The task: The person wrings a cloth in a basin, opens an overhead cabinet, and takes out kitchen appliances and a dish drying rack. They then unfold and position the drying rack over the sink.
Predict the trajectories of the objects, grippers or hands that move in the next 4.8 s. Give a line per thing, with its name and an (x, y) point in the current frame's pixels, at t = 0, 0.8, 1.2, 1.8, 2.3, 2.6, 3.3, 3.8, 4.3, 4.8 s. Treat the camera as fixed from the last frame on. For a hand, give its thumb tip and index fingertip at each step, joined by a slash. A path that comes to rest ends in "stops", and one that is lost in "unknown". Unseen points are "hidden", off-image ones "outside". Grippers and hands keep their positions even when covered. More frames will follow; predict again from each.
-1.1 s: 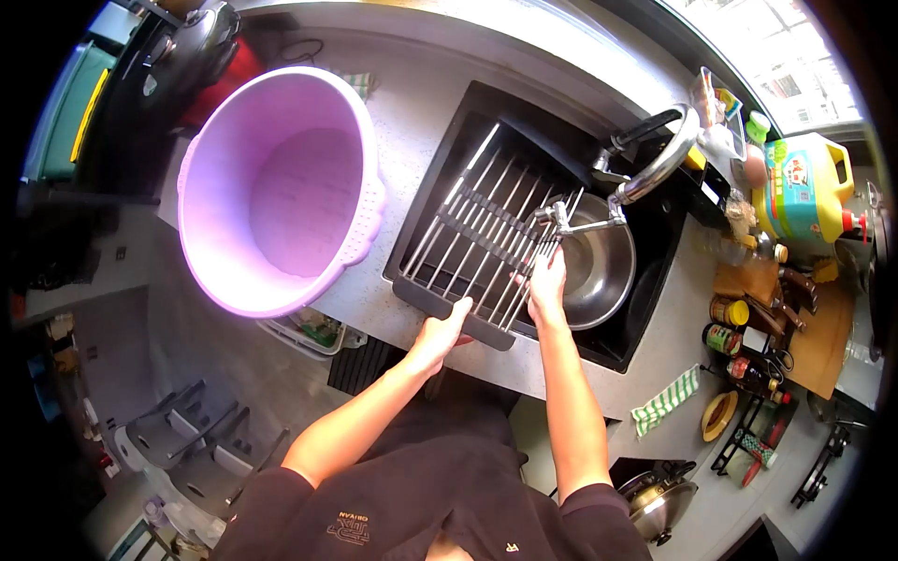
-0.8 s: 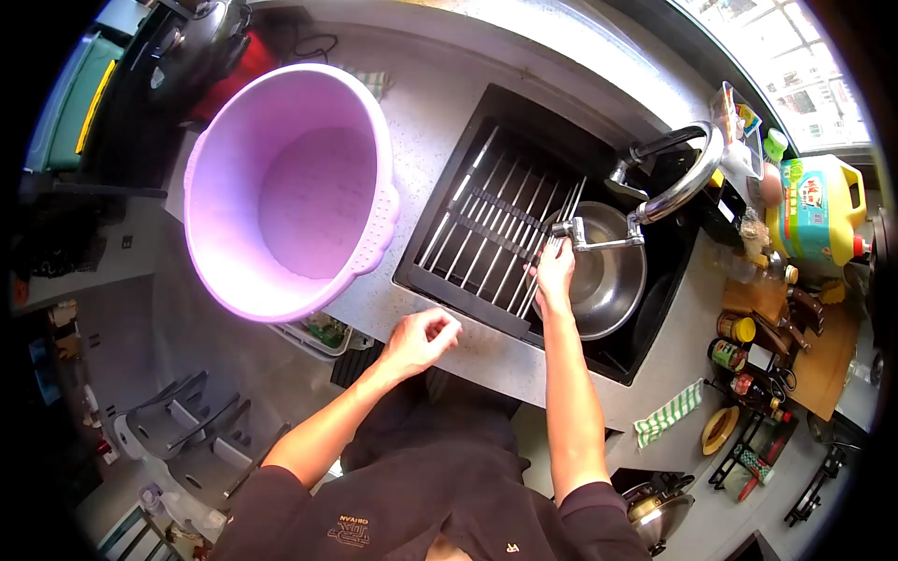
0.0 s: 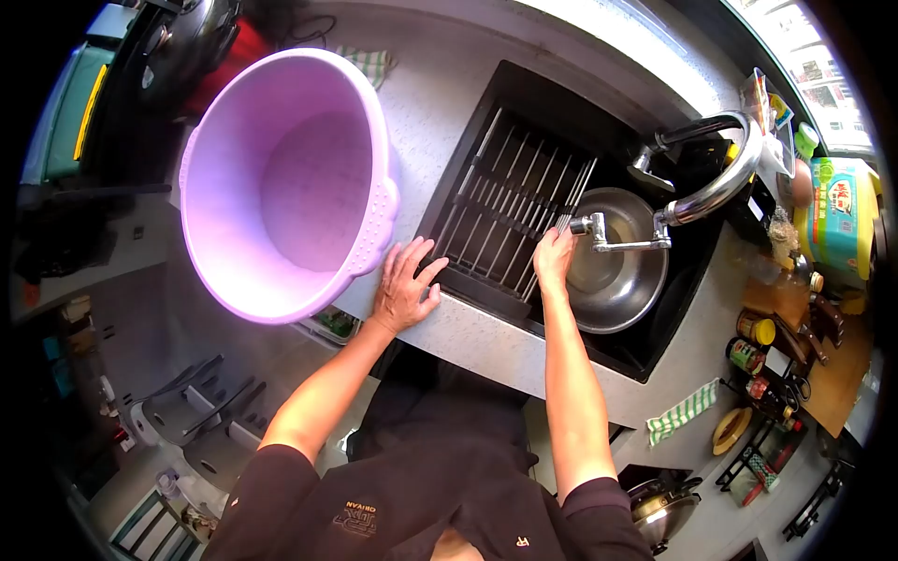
left hand: (434, 286)/(443, 260) (408, 267)/(418, 245) (425, 272)/(435, 256) (487, 298)/(487, 282) (484, 300)/(485, 284) (486, 299)/(487, 285) (495, 304)/(498, 288) (498, 310)/(507, 280) (511, 319)/(520, 293) (503, 324)/(517, 295)
right hand: (553, 226)/(562, 218) (547, 237)/(568, 223) (544, 237)/(565, 225) (541, 106)/(523, 113) (540, 100)/(523, 112) (546, 99)/(523, 112) (555, 107)/(536, 117) (538, 130)/(527, 135) (563, 120)/(545, 126) (582, 211)/(595, 195)

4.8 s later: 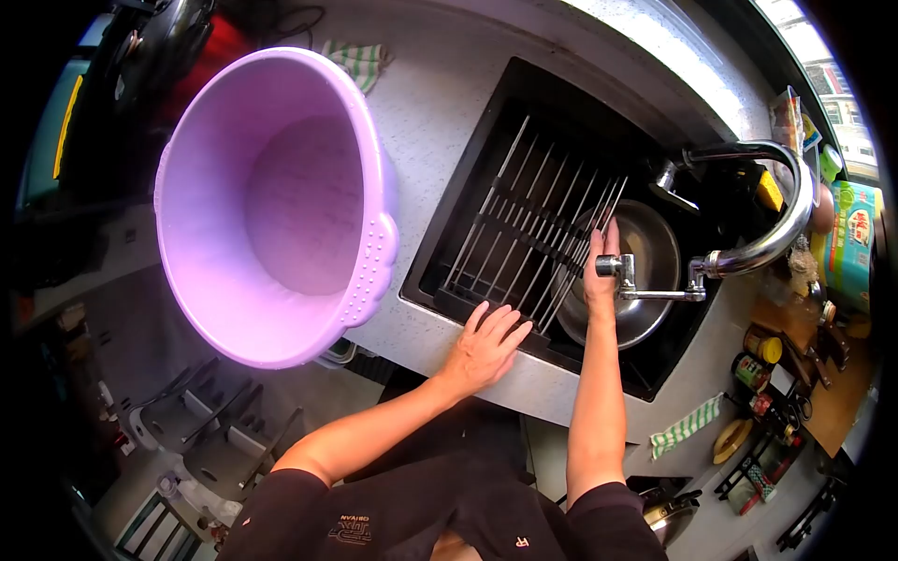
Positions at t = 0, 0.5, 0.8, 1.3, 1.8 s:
left hand: (513, 353)/(529, 324) (508, 346)/(521, 320) (505, 346)/(521, 319) (443, 386)/(461, 378) (391, 408)/(411, 405)
right hand: (600, 231)/(613, 212) (584, 225)/(602, 210) (606, 234)/(612, 217) (616, 326)/(611, 313) (545, 408)/(539, 398)

